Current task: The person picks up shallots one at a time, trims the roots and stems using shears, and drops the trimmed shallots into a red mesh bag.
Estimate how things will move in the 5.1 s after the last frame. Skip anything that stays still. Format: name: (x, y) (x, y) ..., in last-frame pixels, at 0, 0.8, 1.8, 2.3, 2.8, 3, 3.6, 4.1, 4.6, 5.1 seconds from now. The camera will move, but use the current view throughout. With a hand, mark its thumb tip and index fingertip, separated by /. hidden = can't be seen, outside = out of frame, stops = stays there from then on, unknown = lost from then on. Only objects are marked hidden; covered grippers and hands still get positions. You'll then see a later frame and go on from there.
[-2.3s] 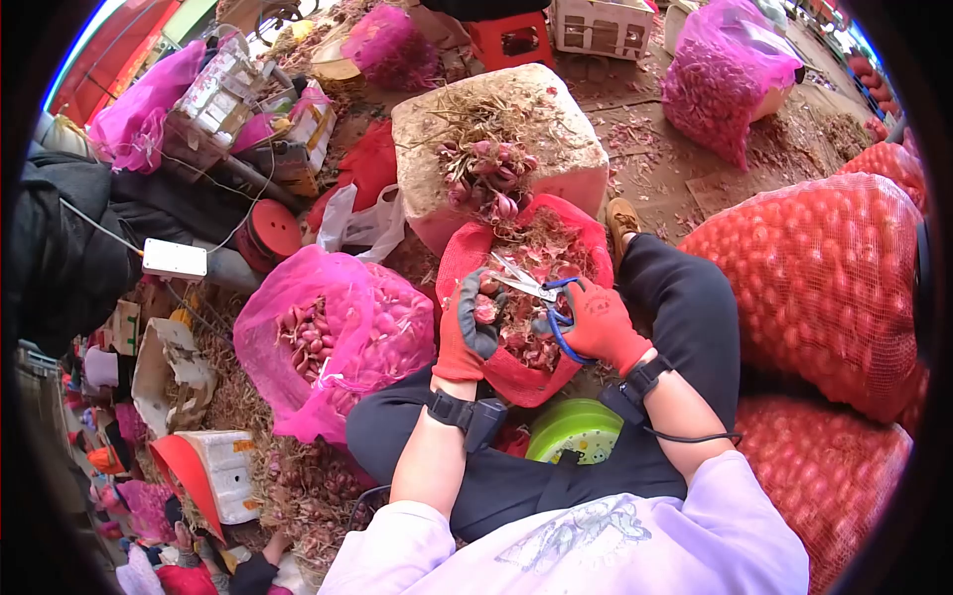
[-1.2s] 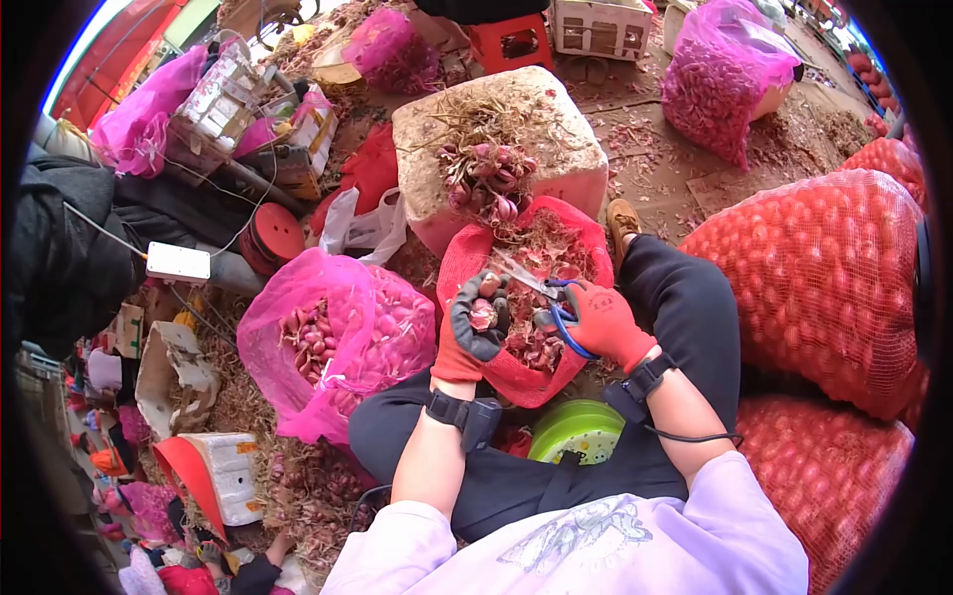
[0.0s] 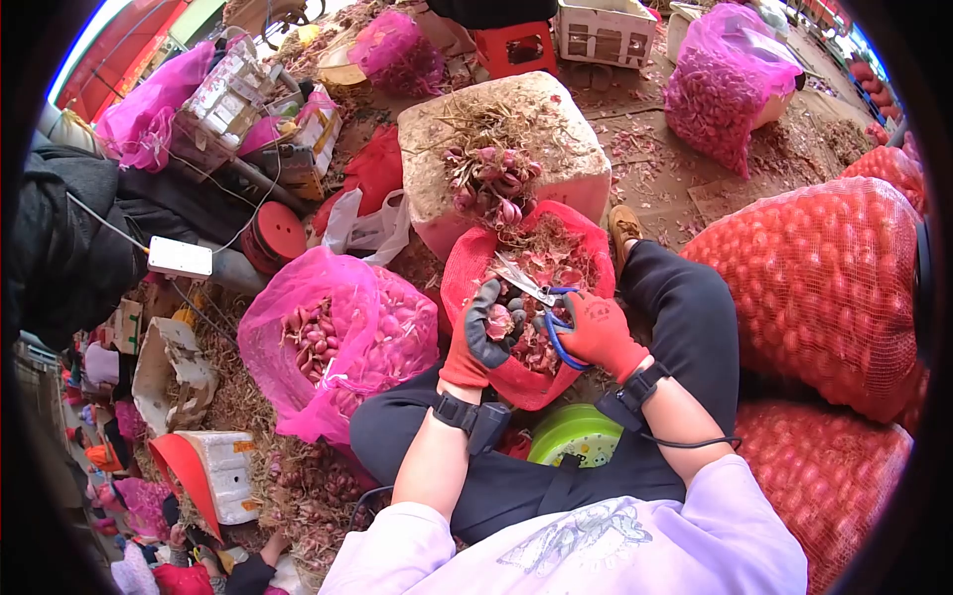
blue-handled shears: (546, 299) (577, 280) (336, 258) (545, 301) (576, 270) (572, 275) (554, 280) (559, 278) (553, 281) (561, 280)
purple shallot: (493, 287) (507, 283) (311, 326) hidden hidden hidden hidden hidden hidden hidden
small handful of shallots: (499, 321) (489, 302) (505, 313) (514, 319) (539, 300) (543, 304) (533, 301) (541, 299) (528, 300) (528, 291)
left hand: (488, 286)/(504, 282) (506, 293)/(514, 282) (489, 291)/(506, 291) (486, 286)/(522, 283) (547, 312)/(541, 290) (550, 320)/(547, 297) (516, 295)/(527, 287) (533, 302)/(532, 282) (516, 294)/(526, 293) (516, 295)/(526, 284)
right hand: (546, 325)/(570, 305) (570, 302)/(574, 295) (339, 287)/(343, 292) (536, 317)/(536, 303) (557, 293)/(552, 286) (558, 294)/(552, 288) (541, 301)/(542, 292) (549, 297)/(545, 293) (540, 299)/(541, 294) (544, 294)/(542, 282)

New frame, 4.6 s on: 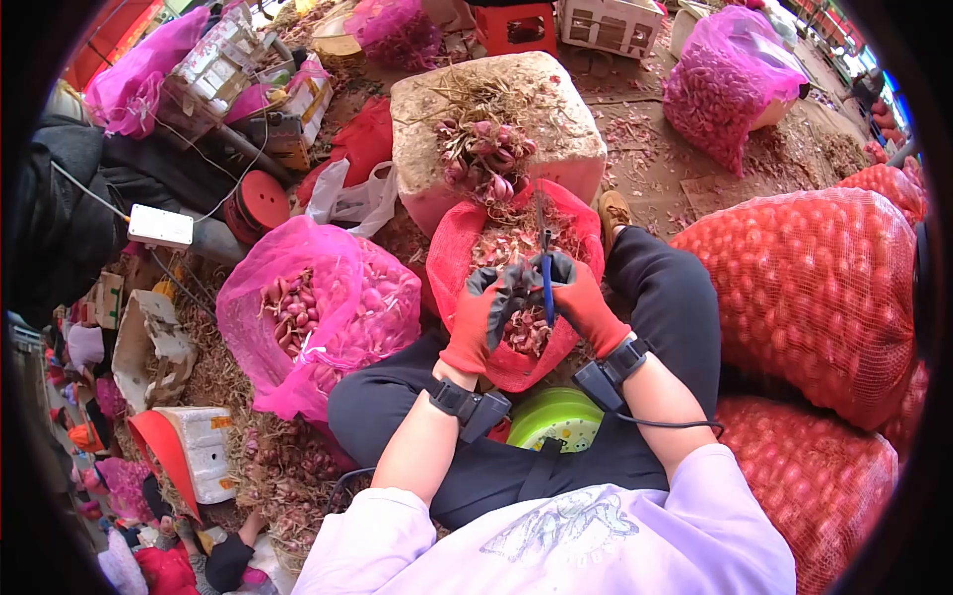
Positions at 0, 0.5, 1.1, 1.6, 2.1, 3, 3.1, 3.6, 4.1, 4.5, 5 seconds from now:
blue-handled shears: (545, 260) (553, 259) (527, 284) (518, 289) (523, 299) (537, 281) (535, 282) (544, 280) (541, 282) (552, 275) (543, 280)
small handful of shallots: (518, 278) (519, 268) (464, 268) (470, 277) (475, 275) (478, 262) (477, 259) (475, 250) (476, 252) (483, 252) (470, 239)
left hand: (506, 272)/(516, 271) (506, 272)/(516, 261) (439, 252)/(456, 267) (449, 254)/(481, 270) (457, 256)/(469, 279) (455, 257)/(465, 253) (457, 257)/(464, 250) (459, 256)/(459, 237) (465, 260)/(464, 242) (473, 260)/(471, 237) (460, 256)/(456, 236)
right hand: (531, 278)/(531, 272) (536, 272)/(534, 260) (534, 315)/(558, 286) (532, 324)/(551, 288) (528, 328)/(545, 313) (532, 304)/(563, 296) (528, 309)/(560, 291) (536, 302)/(559, 290) (542, 300)/(564, 299) (538, 294)/(554, 294) (537, 300)/(564, 296)

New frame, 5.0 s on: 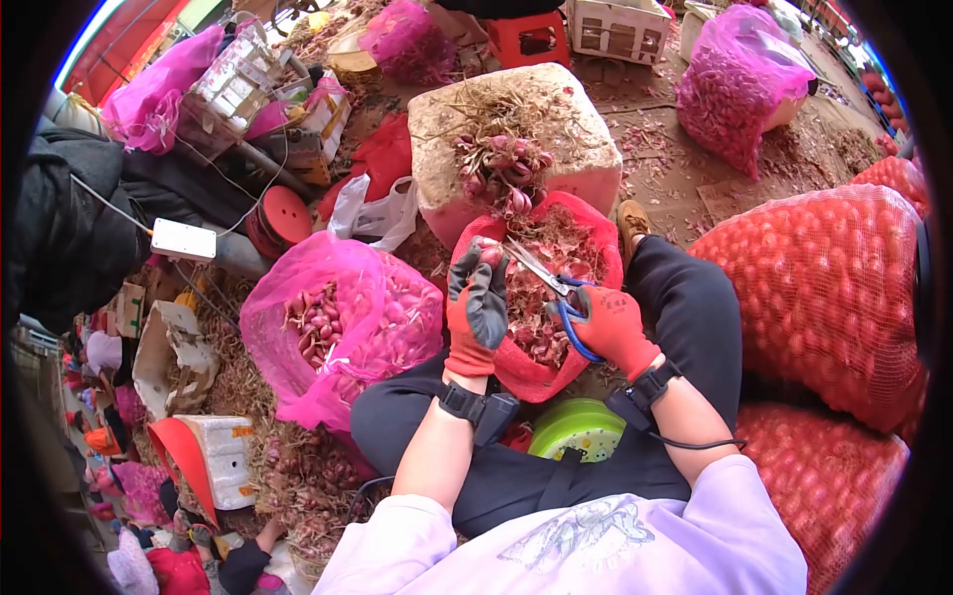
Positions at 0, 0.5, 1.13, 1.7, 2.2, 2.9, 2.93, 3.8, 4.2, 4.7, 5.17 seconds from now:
blue-handled shears: (561, 292) (560, 294) (583, 265) (569, 275) (556, 305) (559, 289) (565, 284) (573, 287) (553, 293) (544, 299) (570, 276)
small handful of shallots: (488, 253) (476, 264) (533, 288) (530, 302) (532, 325) (540, 310) (544, 309) (535, 307) (533, 306) (529, 310) (541, 299)
left hand: (480, 270)/(475, 250) (453, 263)/(466, 250) (535, 288)/(529, 245) (517, 286)/(518, 266) (538, 307)/(532, 270) (528, 311)/(527, 294) (530, 311)/(528, 292) (529, 292)/(540, 286) (526, 291)/(538, 295) (520, 285)/(532, 303) (536, 308)/(539, 295)
right hand: (556, 312)/(582, 307) (550, 317)/(573, 304) (563, 288)/(557, 284) (552, 300)/(546, 283) (541, 331)/(538, 323) (555, 318)/(553, 317) (558, 315)/(556, 316) (562, 312)/(556, 317) (542, 307)/(543, 301) (537, 310)/(533, 302) (556, 299)/(554, 297)

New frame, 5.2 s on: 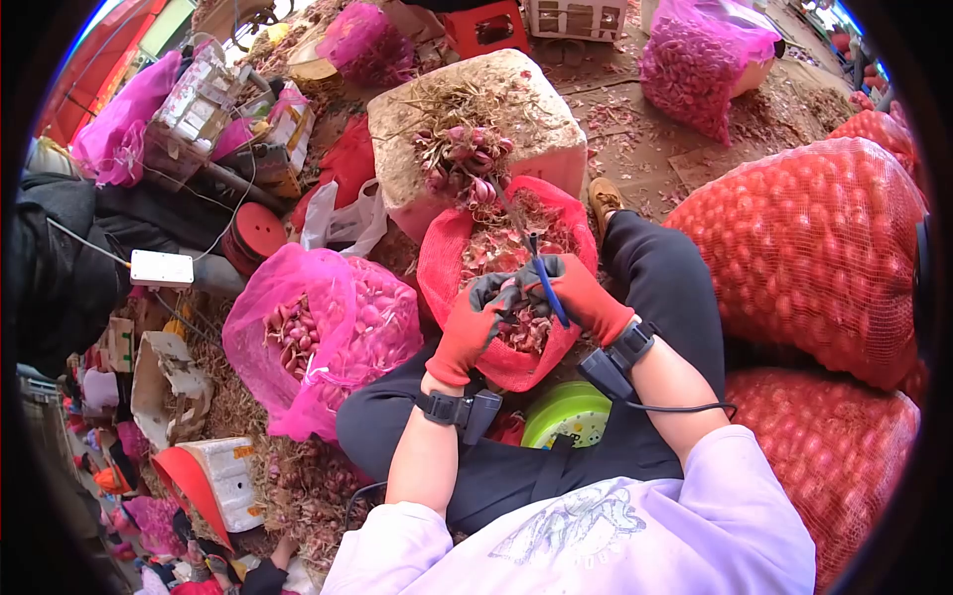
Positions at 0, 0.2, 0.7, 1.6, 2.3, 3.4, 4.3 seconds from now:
blue-handled shears: (536, 260) (508, 276) (547, 253) (524, 264) (568, 239) (537, 257) (538, 276)
small handful of shallots: (509, 287) (496, 296) (502, 279) (510, 281) (451, 276) (490, 273) (474, 273)
left hand: (505, 296)/(508, 283) (504, 299)/(507, 291) (506, 289)/(498, 269) (517, 301)/(510, 277) (438, 264)/(455, 250) (478, 273)/(491, 267) (465, 274)/(481, 270)
right hand: (524, 285)/(522, 283) (526, 293)/(534, 268) (532, 266)/(527, 268) (516, 282)/(520, 277) (548, 248)/(544, 247) (532, 281)/(541, 258) (544, 299)/(559, 278)

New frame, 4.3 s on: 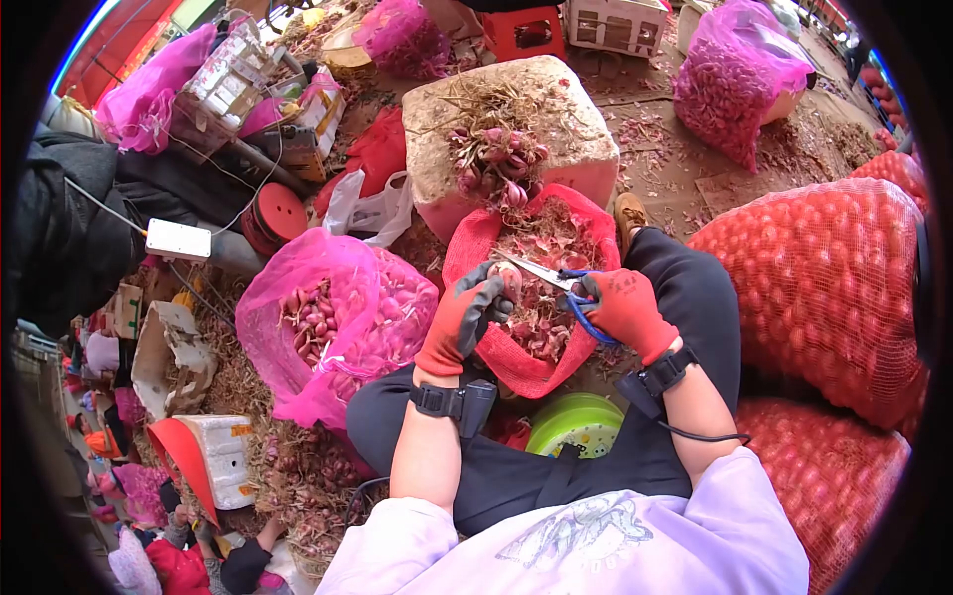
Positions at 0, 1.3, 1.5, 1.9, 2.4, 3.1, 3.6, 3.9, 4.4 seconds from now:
blue-handled shears: (566, 286) (564, 273) (548, 280) (556, 272) (555, 280) (558, 273) (571, 273) (562, 265) (532, 289)
small handful of shallots: (505, 277) (518, 279) (526, 283) (530, 285) (529, 291) (508, 279) (499, 266) (534, 284) (516, 294)
left hand: (497, 277)/(512, 274) (513, 276)/(518, 269) (526, 283)/(529, 276) (520, 288)/(529, 275) (534, 290)/(542, 285) (518, 291)/(513, 270) (496, 270)/(501, 255) (524, 283)/(532, 272) (521, 294)/(523, 281)
right hand: (570, 309)/(586, 290) (549, 302)/(554, 290) (543, 301)/(548, 295) (544, 295)/(547, 298) (546, 304)/(547, 297) (559, 295)/(577, 273) (566, 289)/(575, 282) (548, 285)/(549, 293) (540, 304)/(552, 298)

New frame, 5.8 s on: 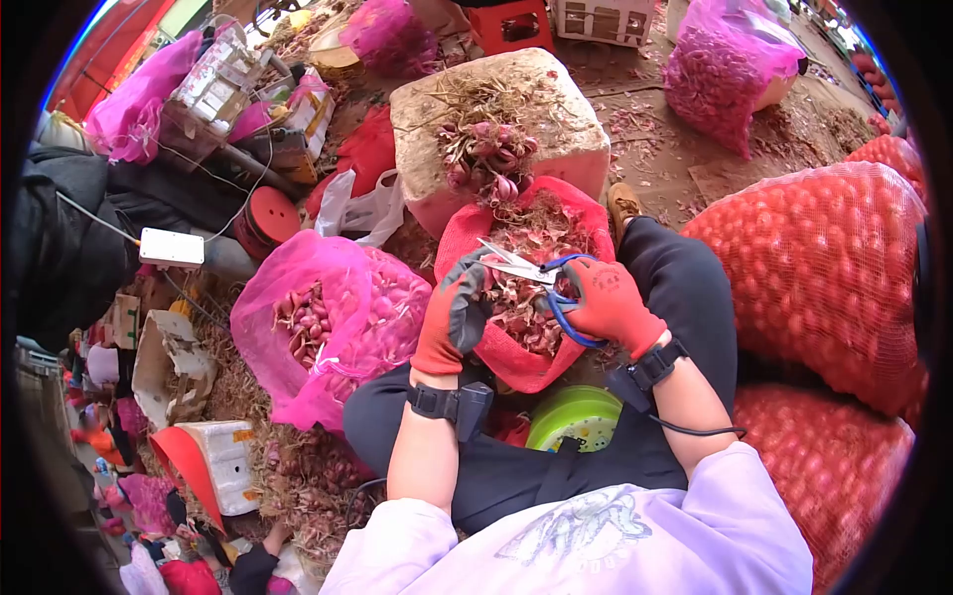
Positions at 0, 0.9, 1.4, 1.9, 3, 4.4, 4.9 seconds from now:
blue-handled shears: (545, 277) (561, 274) (567, 258) (565, 244) (524, 172) (493, 173) (490, 175)
small handful of shallots: (482, 272) (478, 267) (455, 261) hidden hidden hidden hidden
left hand: (476, 269)/(491, 257) (463, 265)/(479, 247) (440, 261)/(447, 241) (356, 340)/(352, 330) (455, 163)/(432, 155) (421, 160)/(427, 169) (426, 164)/(428, 166)
right hand: (552, 302)/(565, 275) (575, 293)/(589, 273) (565, 276)/(582, 272) (565, 270)/(583, 249) (518, 176)/(536, 206) (488, 173)/(498, 217) (485, 172)/(502, 215)

